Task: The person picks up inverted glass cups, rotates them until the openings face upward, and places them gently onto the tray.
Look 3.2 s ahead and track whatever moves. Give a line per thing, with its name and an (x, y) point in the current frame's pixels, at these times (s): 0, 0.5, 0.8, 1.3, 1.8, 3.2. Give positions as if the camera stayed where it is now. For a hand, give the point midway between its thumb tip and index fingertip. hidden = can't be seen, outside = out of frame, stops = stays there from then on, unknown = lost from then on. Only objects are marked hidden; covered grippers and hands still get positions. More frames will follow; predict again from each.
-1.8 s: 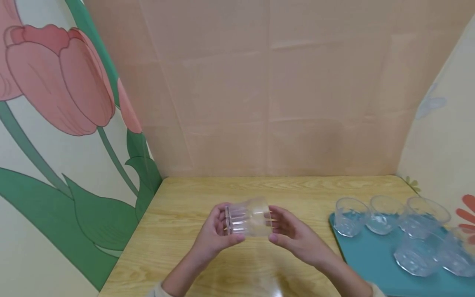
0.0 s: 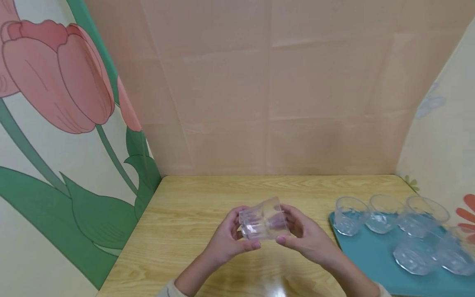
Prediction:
clear faceted glass cup: (263, 220) (274, 225) (286, 227) (314, 231) (340, 238) hidden
left hand: (265, 225) (269, 229) (276, 232) (295, 236) (310, 242) unknown
right hand: (286, 220) (294, 223) (304, 225) (330, 226) (353, 233) unknown

